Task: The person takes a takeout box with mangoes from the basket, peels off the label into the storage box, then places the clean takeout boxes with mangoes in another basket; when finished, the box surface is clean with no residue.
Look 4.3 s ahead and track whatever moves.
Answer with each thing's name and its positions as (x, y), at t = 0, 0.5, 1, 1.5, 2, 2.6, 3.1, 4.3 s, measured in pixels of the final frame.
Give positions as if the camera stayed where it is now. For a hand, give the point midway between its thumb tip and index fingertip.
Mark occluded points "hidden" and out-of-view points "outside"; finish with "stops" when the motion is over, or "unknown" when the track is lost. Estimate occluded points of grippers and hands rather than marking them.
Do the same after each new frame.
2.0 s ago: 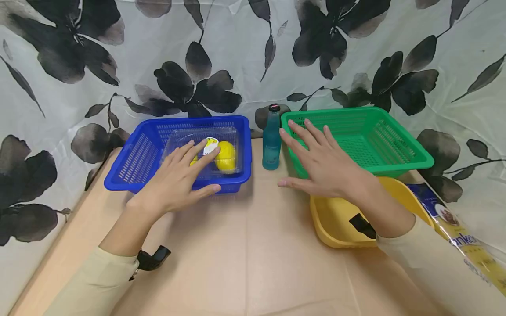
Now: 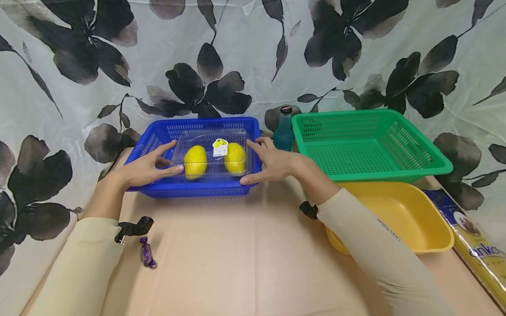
clear plastic takeout box with mangoes: (212, 154) (212, 154) (211, 153) (210, 153) (202, 152) (193, 140) (211, 158) (270, 218)
white and yellow sticker label: (221, 147) (221, 145) (219, 145) (221, 150) (213, 147) (204, 132) (225, 152) (283, 206)
left hand: (176, 154) (179, 152) (178, 145) (177, 145) (164, 140) (146, 131) (159, 146) (206, 222)
right hand: (243, 160) (247, 160) (246, 160) (245, 159) (243, 158) (253, 160) (272, 165) (321, 204)

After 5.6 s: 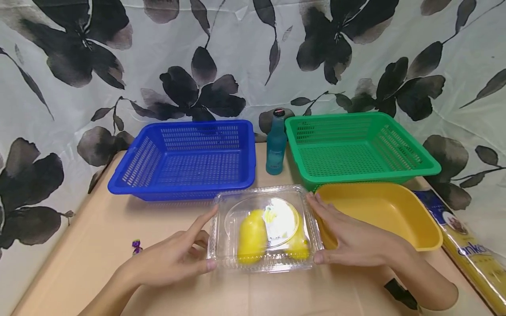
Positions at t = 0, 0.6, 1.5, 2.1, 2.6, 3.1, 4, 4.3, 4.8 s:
left hand: (213, 235) (222, 233) (231, 238) stops
right hand: (310, 225) (302, 215) (276, 226) (277, 233) (279, 236) (280, 235) (281, 238) stops

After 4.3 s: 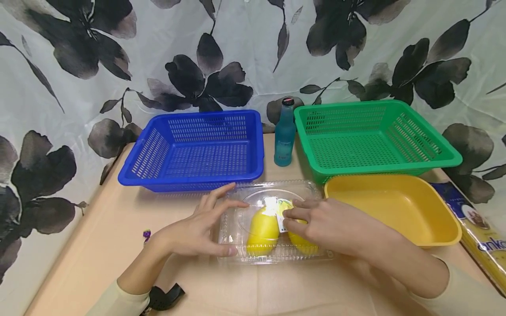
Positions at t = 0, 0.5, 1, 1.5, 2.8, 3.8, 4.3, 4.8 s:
white and yellow sticker label: (284, 216) (283, 215) (282, 214) (280, 207) (330, 186) (375, 190) (380, 202) (376, 211)
right hand: (296, 227) (293, 230) (292, 227) (286, 220) (338, 190) (382, 190) (384, 204) (379, 217)

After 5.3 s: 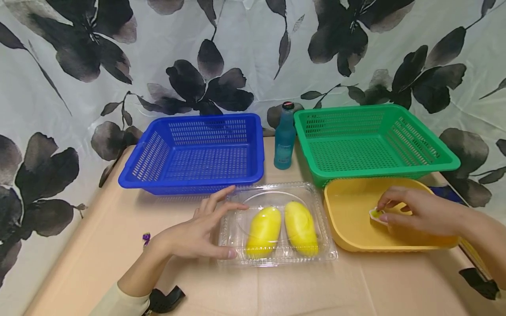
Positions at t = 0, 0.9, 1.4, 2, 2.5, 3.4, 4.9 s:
clear plastic takeout box with mangoes: (277, 225) (277, 225) (277, 225) (277, 225) (275, 226) (280, 228) (322, 167)
left hand: (240, 231) (240, 233) (240, 232) (240, 233) (235, 236) (235, 244) (272, 176)
right hand: (380, 218) (353, 216) (330, 215) (316, 223) (314, 227) (324, 231) (376, 174)

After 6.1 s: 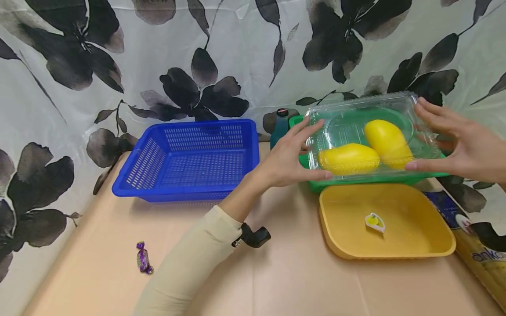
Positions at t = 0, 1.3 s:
clear plastic takeout box with mangoes: (370, 139) (352, 155)
right hand: (411, 136) (377, 148)

